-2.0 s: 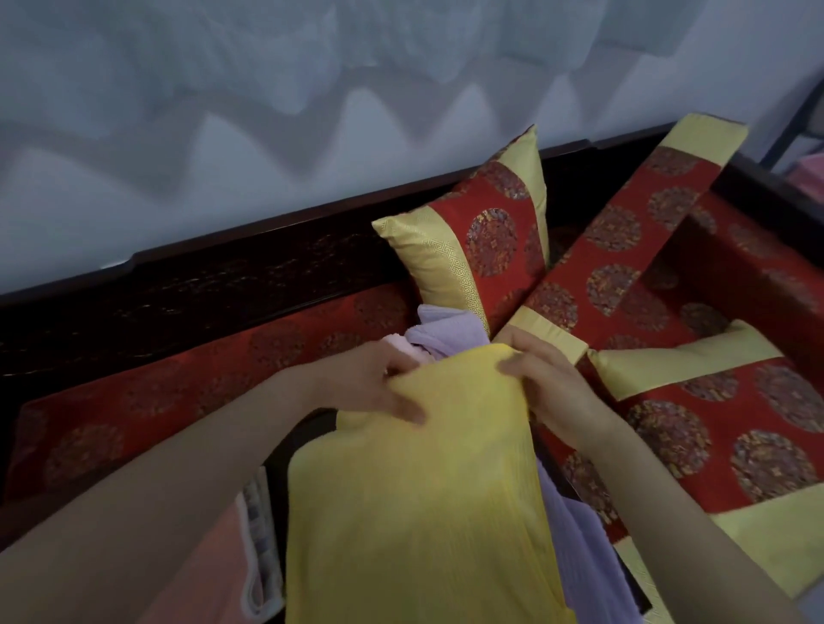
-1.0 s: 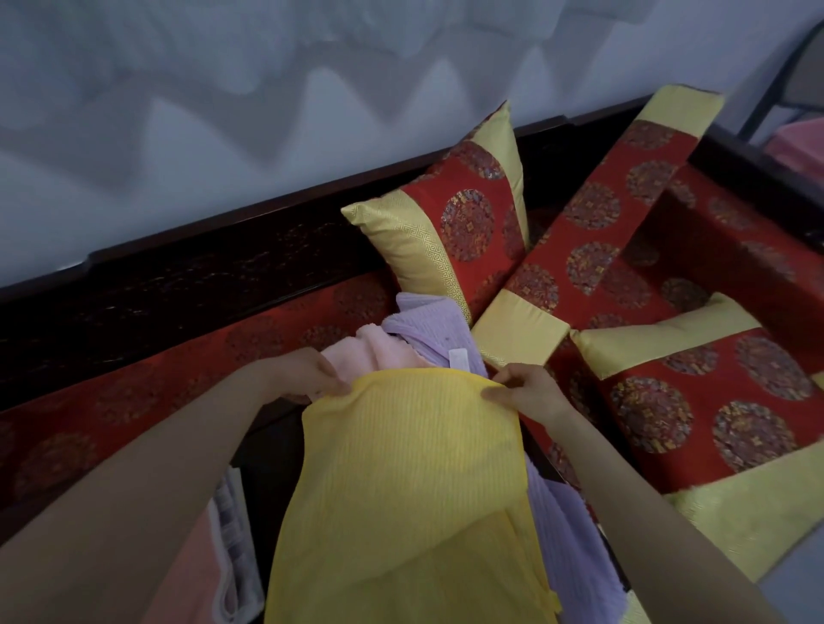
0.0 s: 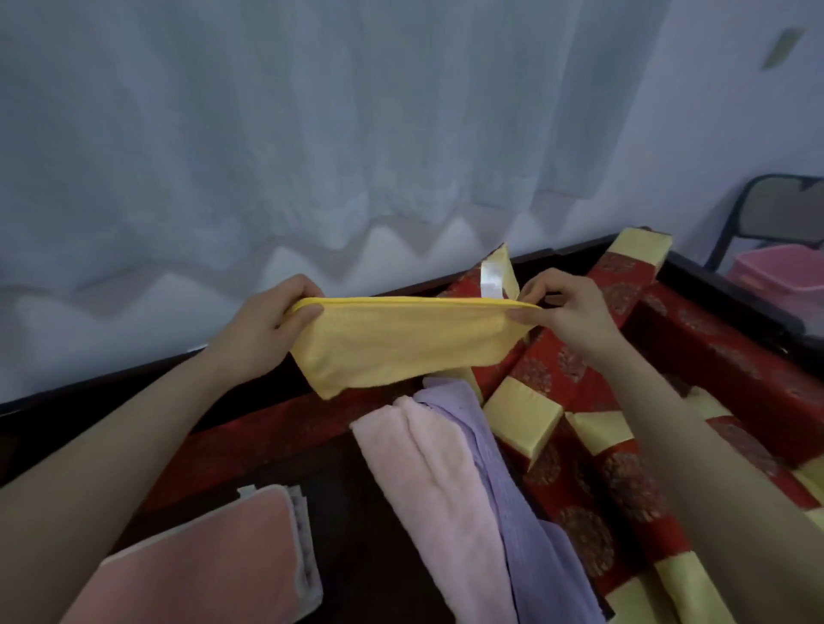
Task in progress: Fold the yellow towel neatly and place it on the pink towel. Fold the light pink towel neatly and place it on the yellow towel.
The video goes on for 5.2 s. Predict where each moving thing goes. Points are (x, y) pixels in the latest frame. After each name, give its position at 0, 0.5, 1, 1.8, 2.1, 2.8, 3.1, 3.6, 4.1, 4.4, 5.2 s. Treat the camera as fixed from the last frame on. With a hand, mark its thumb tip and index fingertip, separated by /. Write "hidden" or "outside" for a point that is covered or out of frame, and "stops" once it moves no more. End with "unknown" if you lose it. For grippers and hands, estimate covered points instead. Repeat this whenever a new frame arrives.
yellow towel: (406, 341) (426, 538) (430, 511) (425, 500) (315, 484) outside (151, 614) stops
light pink towel: (438, 495) (438, 495) (438, 495) (438, 495) (438, 495) (438, 495) (438, 495) (420, 515) (363, 538) (343, 513) (329, 476)
left hand: (320, 307)/(324, 312) (343, 553)/(347, 559) (354, 468)/(358, 468) (371, 492)/(350, 487) (237, 483)/(212, 487) (27, 623)/outside (248, 494)/(228, 481) (405, 493)/(393, 503) (366, 531)/(371, 511) (294, 479)/(314, 478) (237, 386)/(236, 353)
right hand: (508, 319)/(526, 315) (527, 531)/(541, 522) (486, 449)/(490, 449) (483, 463)/(497, 457) (411, 428)/(426, 431) (273, 517)/(291, 514) (416, 471)/(424, 477) (447, 502)/(455, 479) (415, 481)/(417, 492) (401, 460)/(407, 460) (458, 333)/(453, 332)

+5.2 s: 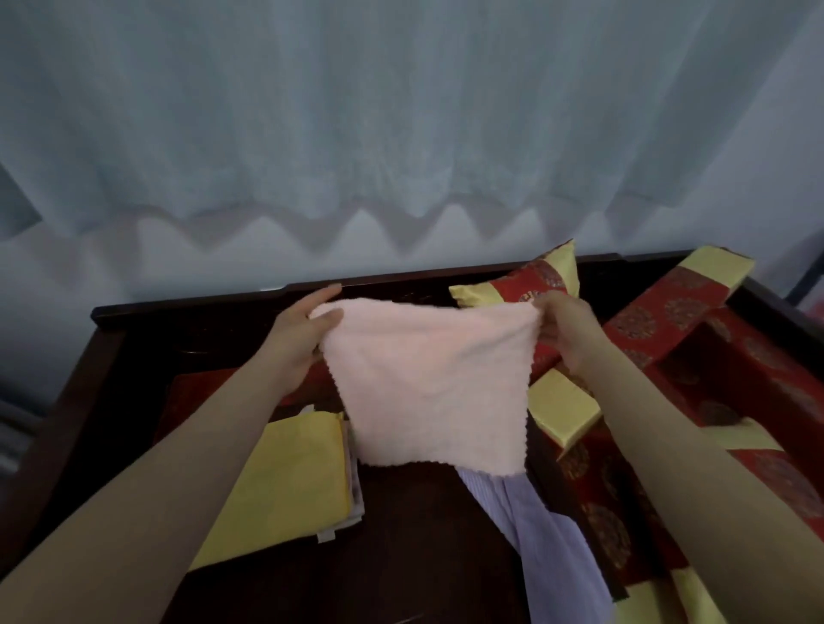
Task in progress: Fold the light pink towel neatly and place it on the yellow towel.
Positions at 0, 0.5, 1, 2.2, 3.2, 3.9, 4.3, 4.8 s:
light pink towel: (431, 383) (472, 427) (459, 514) (460, 503) (489, 396) (494, 317) (518, 401) (485, 497)
left hand: (341, 312)/(341, 285) (372, 421)/(385, 407) (382, 485)/(392, 478) (401, 438)/(401, 432) (416, 356)/(421, 342) (397, 262)/(400, 255) (404, 396)/(411, 390) (411, 434)/(415, 438)
right hand: (534, 305)/(530, 303) (609, 418)/(612, 431) (508, 529)/(525, 529) (551, 467)/(554, 477) (600, 346)/(606, 354) (613, 239)/(622, 248) (650, 378)/(664, 382) (581, 448)/(589, 459)

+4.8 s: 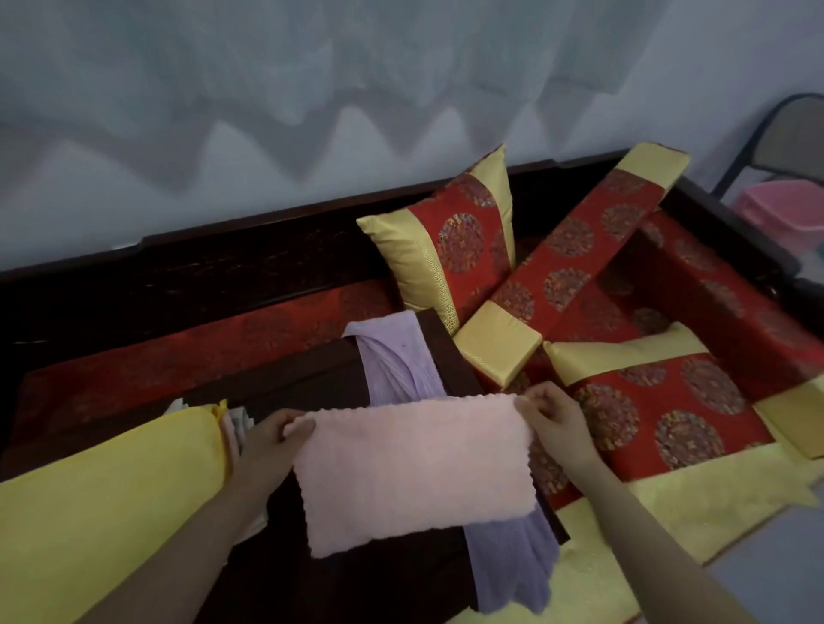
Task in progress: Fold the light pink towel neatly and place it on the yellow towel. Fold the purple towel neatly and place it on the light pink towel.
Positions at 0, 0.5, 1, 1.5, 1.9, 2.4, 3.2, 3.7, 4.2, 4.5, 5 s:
light pink towel: (415, 470) (410, 459) (386, 432) outside outside (278, 487) stops
purple towel: (406, 373) (406, 373) (406, 373) (406, 373) (406, 373) (406, 373) (399, 465) (401, 451) (392, 444) (388, 436) (385, 425)
left hand: (312, 421)/(317, 425) (340, 466)/(290, 477) (329, 432)/(308, 419) outside outside (250, 453)/(245, 439) (343, 375)/(343, 382) (339, 332)/(337, 311) (334, 298)/(338, 298) (279, 264)/(278, 266) (252, 272)/(257, 267)
right hand: (516, 402)/(525, 412) (485, 421)/(496, 432) (484, 389)/(496, 392) (205, 396)/(227, 392) (198, 433)/(230, 440) (421, 401)/(449, 406) (438, 622)/(439, 542) outside/(422, 549) (507, 596)/(470, 572) (505, 564)/(505, 499) (509, 565)/(517, 544)

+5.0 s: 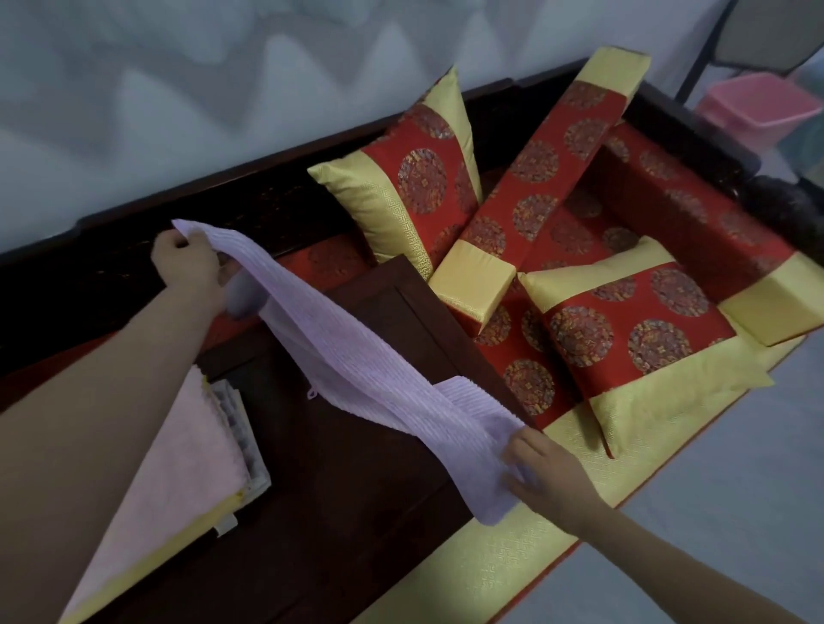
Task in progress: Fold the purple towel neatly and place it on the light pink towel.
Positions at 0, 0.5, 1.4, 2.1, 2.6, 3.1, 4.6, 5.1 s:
purple towel: (367, 373) (397, 402) (399, 552) (245, 573) (278, 516) hidden hidden hidden
left hand: (195, 235)/(200, 229) (265, 270)/(270, 270) (300, 263)/(323, 269) outside unknown
right hand: (500, 479)/(505, 460) (499, 451)/(510, 481) (488, 371)/(466, 363) (438, 296)/(434, 295) (690, 146)/(681, 176) unknown

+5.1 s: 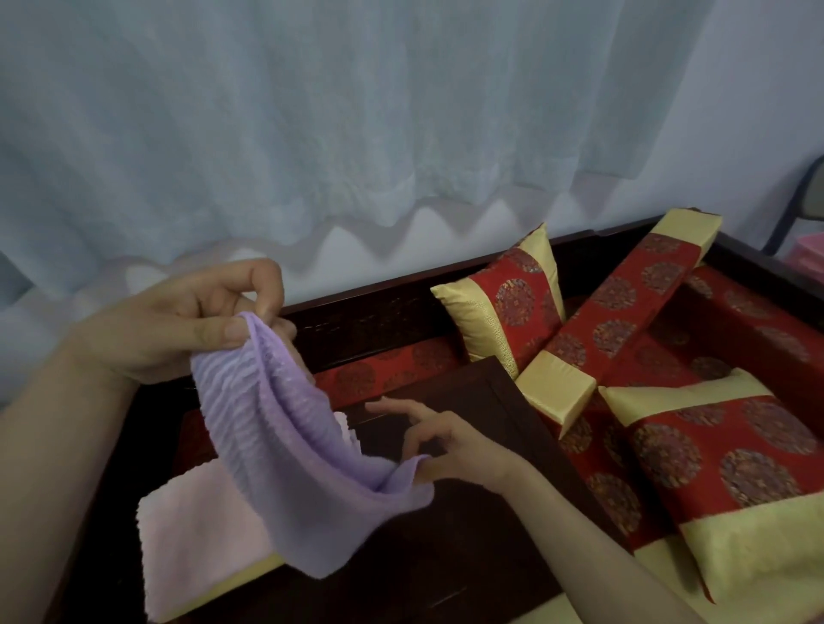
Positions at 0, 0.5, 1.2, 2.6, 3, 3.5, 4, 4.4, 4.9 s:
purple towel: (306, 463) (269, 525) (388, 361) (485, 499) (474, 490) (478, 480) (482, 436) (361, 421) (258, 492)
left hand: (261, 325)/(262, 321) (249, 360)/(258, 349) (257, 278)/(254, 275) (389, 476)/(398, 480) (403, 453)/(403, 452) (403, 446)/(376, 436) (410, 415)/(402, 417) (265, 419)/(258, 422) (175, 485)/(153, 497)
right hand: (408, 471)/(407, 471) (325, 489)/(312, 501) (520, 311)/(527, 312) (571, 484)/(565, 480) (534, 459)/(527, 453) (537, 440)/(547, 428) (559, 409)/(565, 417) (448, 357)/(456, 361) (339, 410)/(349, 409)

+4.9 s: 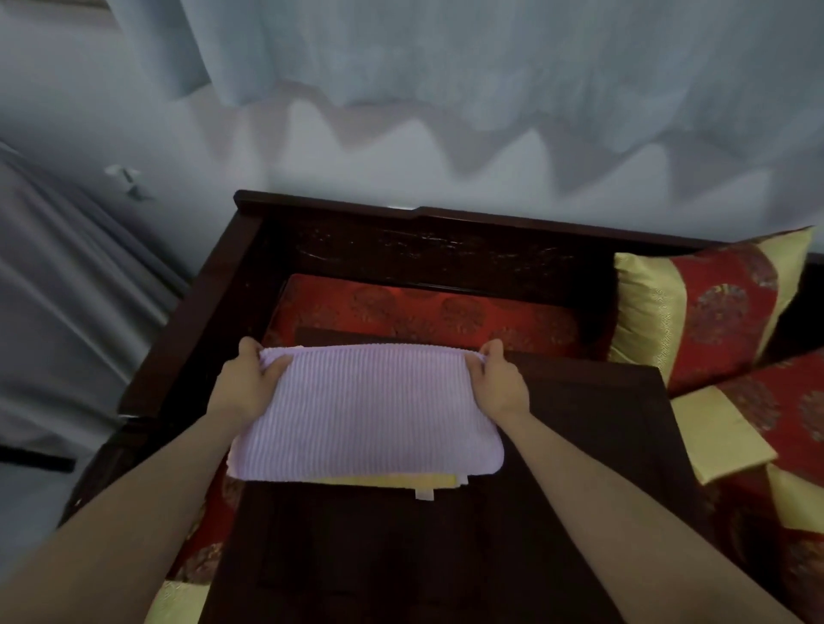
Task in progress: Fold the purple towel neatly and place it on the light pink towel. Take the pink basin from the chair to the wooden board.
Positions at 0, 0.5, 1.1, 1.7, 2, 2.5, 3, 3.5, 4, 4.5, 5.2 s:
purple towel: (371, 412) (361, 417) (482, 470) hidden hidden hidden hidden hidden hidden hidden hidden
left hand: (286, 355)/(263, 356) (272, 360)/(248, 346) outside outside outside outside outside outside outside outside outside
right hand: (472, 356)/(481, 358) (468, 362)/(475, 364) outside unknown

